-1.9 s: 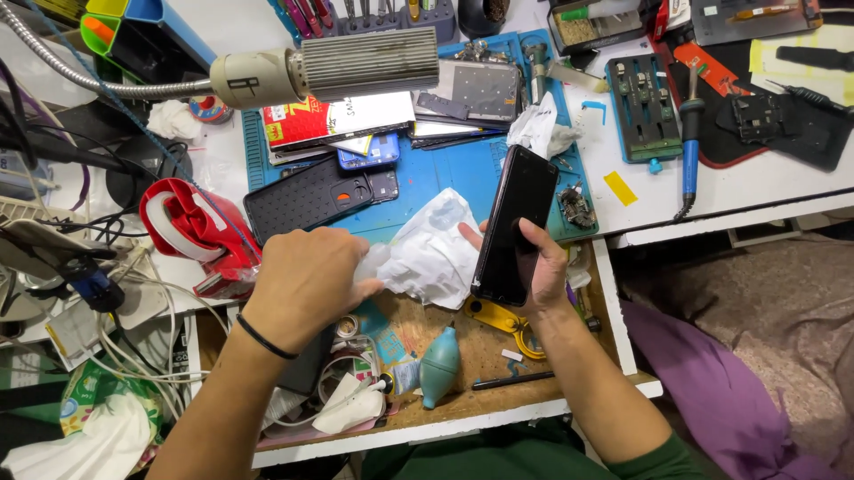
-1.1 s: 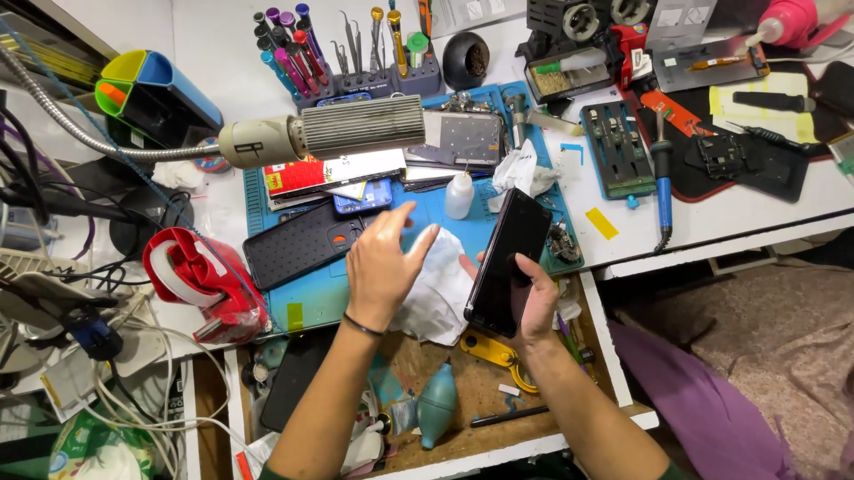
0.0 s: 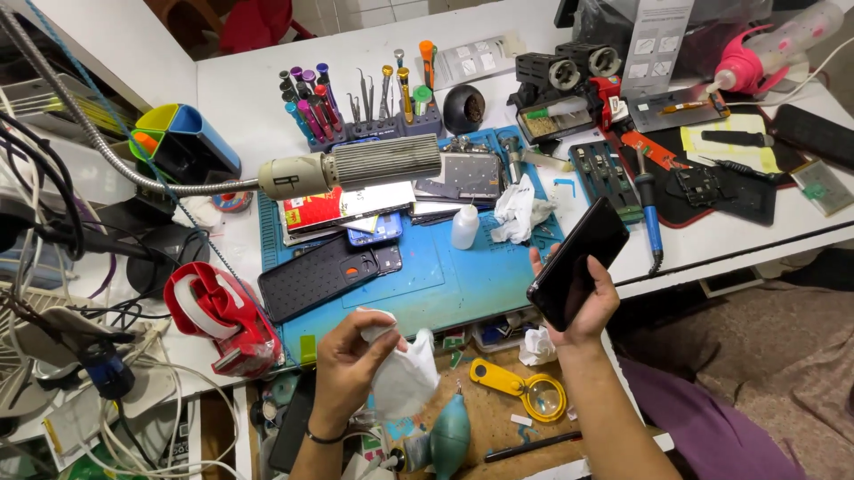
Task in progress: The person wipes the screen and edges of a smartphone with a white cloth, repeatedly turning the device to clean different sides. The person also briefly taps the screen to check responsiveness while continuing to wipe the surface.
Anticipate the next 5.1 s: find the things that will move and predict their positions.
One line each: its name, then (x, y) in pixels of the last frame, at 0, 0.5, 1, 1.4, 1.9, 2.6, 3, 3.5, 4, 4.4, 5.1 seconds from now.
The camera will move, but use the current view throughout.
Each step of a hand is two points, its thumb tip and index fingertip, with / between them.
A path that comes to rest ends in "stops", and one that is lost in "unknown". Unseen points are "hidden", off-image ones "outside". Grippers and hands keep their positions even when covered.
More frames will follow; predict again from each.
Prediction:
black smartphone: (578, 263) (634, 257) (729, 249) (515, 302) (503, 311) (496, 314) (480, 323) (486, 323) (478, 327) (475, 334) (467, 342)
white wiping cloth: (404, 375) (391, 389) (383, 382) (407, 397) (426, 422) (431, 417) (402, 393) (433, 418) (430, 433) (428, 432) (425, 410)
left hand: (397, 335)/(394, 325) (393, 340)/(400, 323) (379, 330)/(384, 307) (433, 350)/(432, 336) (460, 376)/(453, 368) (460, 363)/(448, 366) (392, 318)/(399, 326) (453, 385)/(450, 380) (454, 381)/(444, 376) (457, 372)/(445, 369) (449, 353)/(436, 350)
right hand: (587, 257)/(570, 244) (648, 253)/(640, 230) (742, 244)/(735, 216) (522, 304)/(505, 290) (506, 303)/(497, 296) (497, 302)/(493, 300) (480, 309)/(472, 310) (484, 315)/(470, 310) (471, 322)/(472, 305) (463, 334)/(474, 291) (458, 334)/(464, 289)

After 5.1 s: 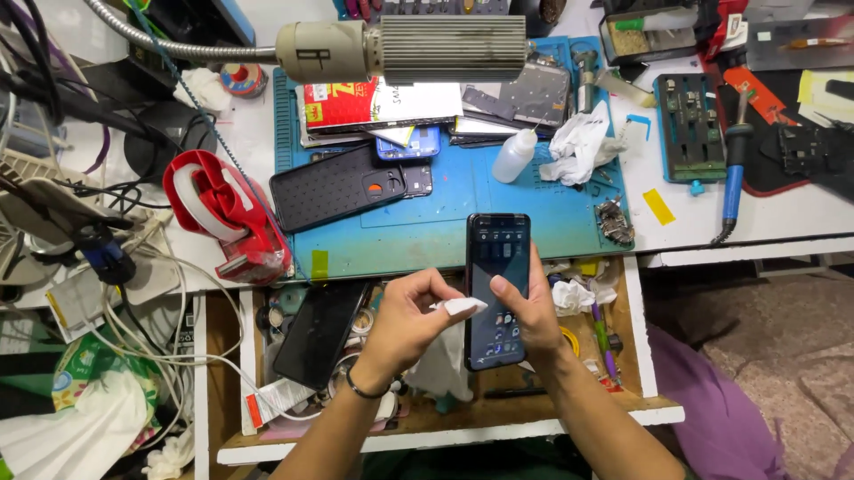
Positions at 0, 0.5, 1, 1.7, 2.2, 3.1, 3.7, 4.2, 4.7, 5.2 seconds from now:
black smartphone: (498, 291) (514, 281) (517, 280) (509, 285) (498, 296) (489, 305) (485, 305) (487, 302) (488, 307) (495, 304)
white wiping cloth: (443, 356) (424, 356) (458, 360) (433, 384) (451, 320) (438, 317) (430, 316) (436, 317) (420, 306) (419, 286)
left hand: (478, 302)/(463, 295) (453, 310)/(443, 301) (472, 353)/(467, 348) (469, 333)/(462, 330) (479, 268)/(463, 265) (469, 263)/(455, 225) (461, 257)/(451, 228) (470, 263)/(458, 232) (416, 236)/(417, 236) (423, 238)/(407, 242)
right hand: (489, 282)/(503, 232) (522, 267)/(516, 235) (522, 266)/(521, 229) (511, 275)/(528, 228) (496, 289)/(521, 228) (483, 300)/(517, 226) (477, 301)/(510, 224) (482, 298)/(515, 222) (484, 299)/(497, 225) (500, 294)/(501, 237)

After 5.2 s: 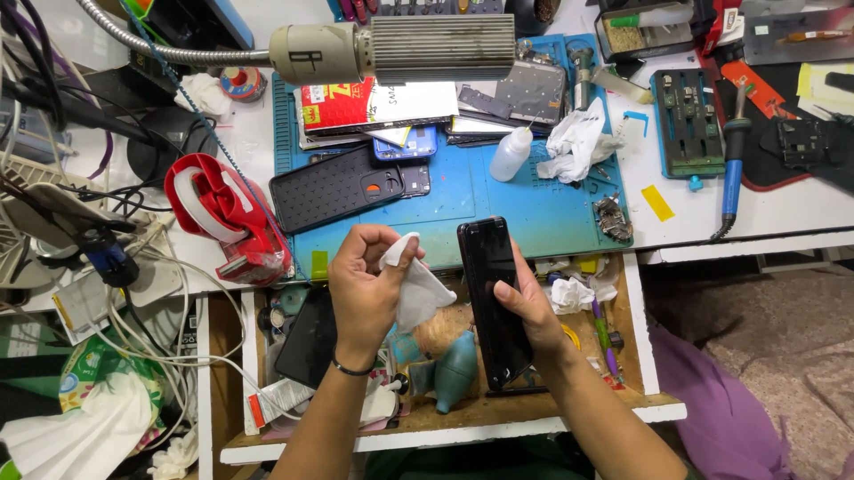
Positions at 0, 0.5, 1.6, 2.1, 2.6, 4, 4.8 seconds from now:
white wiping cloth: (416, 285) (452, 269) (436, 297) (441, 293) (423, 276) (428, 279) (453, 365)
left hand: (420, 238)/(404, 242) (478, 263)/(467, 244) (454, 254)/(449, 233) (459, 267)/(449, 236) (429, 214)/(429, 213) (417, 210)/(420, 216) (484, 316)/(466, 307)
right hand: (498, 293)/(499, 236) (496, 286)/(495, 232) (476, 304)/(499, 228) (479, 301)/(501, 225) (477, 312)/(492, 231) (487, 302)/(503, 226) (499, 288)/(526, 220)

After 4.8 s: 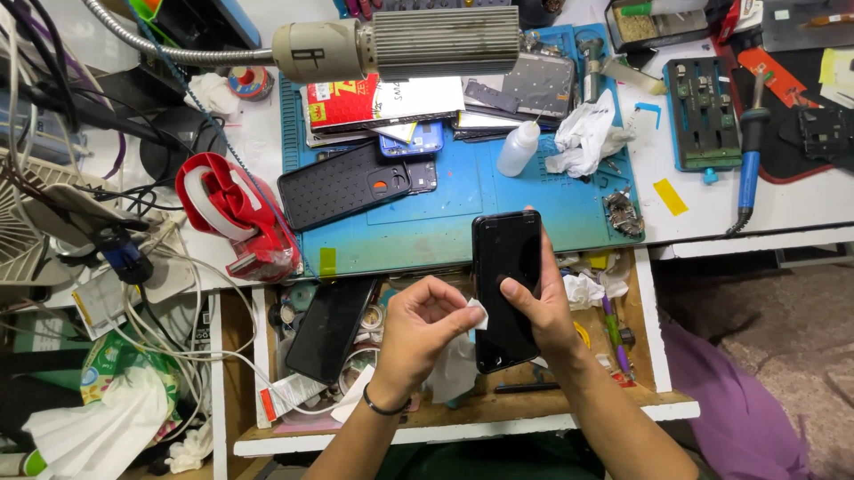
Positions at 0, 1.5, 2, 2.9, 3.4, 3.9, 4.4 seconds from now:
black smartphone: (507, 291) (513, 281) (536, 265) (570, 247) (570, 251) stops
white wiping cloth: (455, 360) (457, 329) (449, 346) (472, 234) (486, 233) stops
small translucent squeeze bottle: (518, 148) (518, 148) (518, 148) (518, 148) (518, 148) (518, 148) (429, 177)
left hand: (488, 311)/(470, 302) (491, 268)/(475, 270) (452, 303)/(452, 280) (392, 229)/(397, 226) (486, 193)/(500, 159) (551, 181)/(545, 111) (410, 212)/(452, 173)
right hand: (503, 283)/(530, 214) (505, 274)/(541, 206) (539, 252)/(555, 204) (579, 237)/(617, 201) (588, 247)/(631, 215) (587, 243)/(637, 212) (589, 244)/(639, 219)

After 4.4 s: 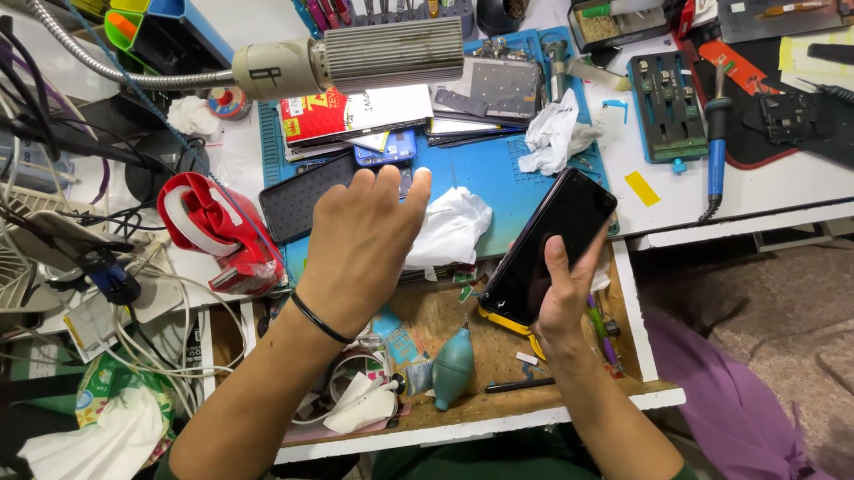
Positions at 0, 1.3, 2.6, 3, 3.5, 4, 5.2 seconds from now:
black smartphone: (548, 247) (548, 248) (546, 246) (543, 245) (539, 245) (541, 244) (531, 254)
white wiping cloth: (443, 231) (443, 231) (451, 240) (423, 276) (397, 328) (399, 329) (438, 352)
small translucent squeeze bottle: (403, 183) (419, 198) (486, 147) stops
left hand: (382, 216)/(419, 176) (431, 221)/(414, 183) (457, 214)/(447, 215) (426, 242)/(398, 266) (407, 283)/(401, 282) (405, 295)/(405, 282) (476, 310)/(463, 309)
right hand: (558, 237)/(607, 210) (558, 235)/(605, 198) (560, 233)/(603, 198) (552, 236)/(593, 200) (551, 233)/(579, 199) (555, 231)/(581, 198) (538, 251)/(582, 207)

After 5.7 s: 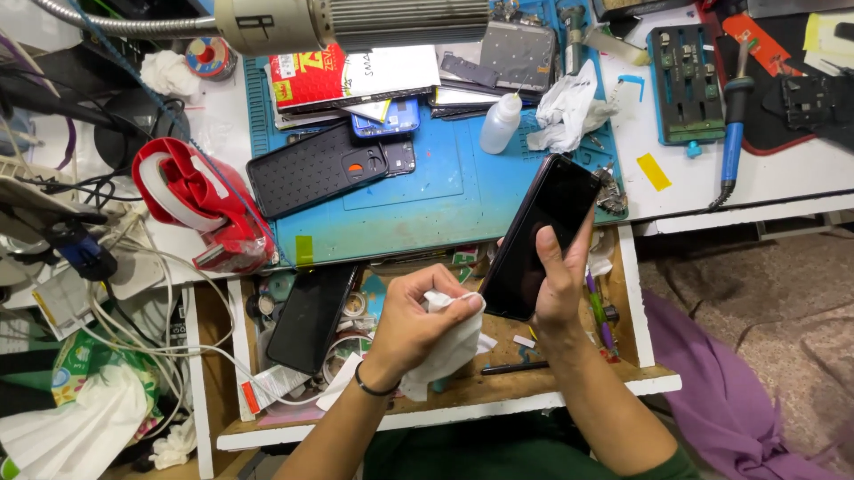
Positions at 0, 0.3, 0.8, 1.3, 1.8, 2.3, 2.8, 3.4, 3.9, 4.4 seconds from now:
black smartphone: (539, 237) (534, 240) (527, 239) (502, 259) (490, 267) (492, 270) (488, 265) (536, 234) (549, 242) (549, 240)
white wiping cloth: (446, 348) (448, 336) (450, 332) (446, 300) (439, 274) (441, 269) (439, 297) (454, 357) (465, 346) (457, 342)
left hand: (483, 301)/(470, 301) (482, 288)/(470, 291) (480, 282)/(466, 285) (468, 230)/(456, 235) (455, 210)/(444, 219) (456, 201)/(443, 210) (455, 232)/(444, 238) (469, 322)/(465, 309) (474, 298)/(466, 301) (479, 305)/(466, 300)
right hand: (546, 231)/(583, 184) (548, 238)/(587, 197) (534, 233)/(574, 185) (487, 257)/(529, 195) (482, 261)/(521, 193) (480, 268)/(515, 192) (480, 260)/(516, 189) (548, 222)/(584, 193) (551, 239)/(599, 199) (551, 241)/(609, 197)

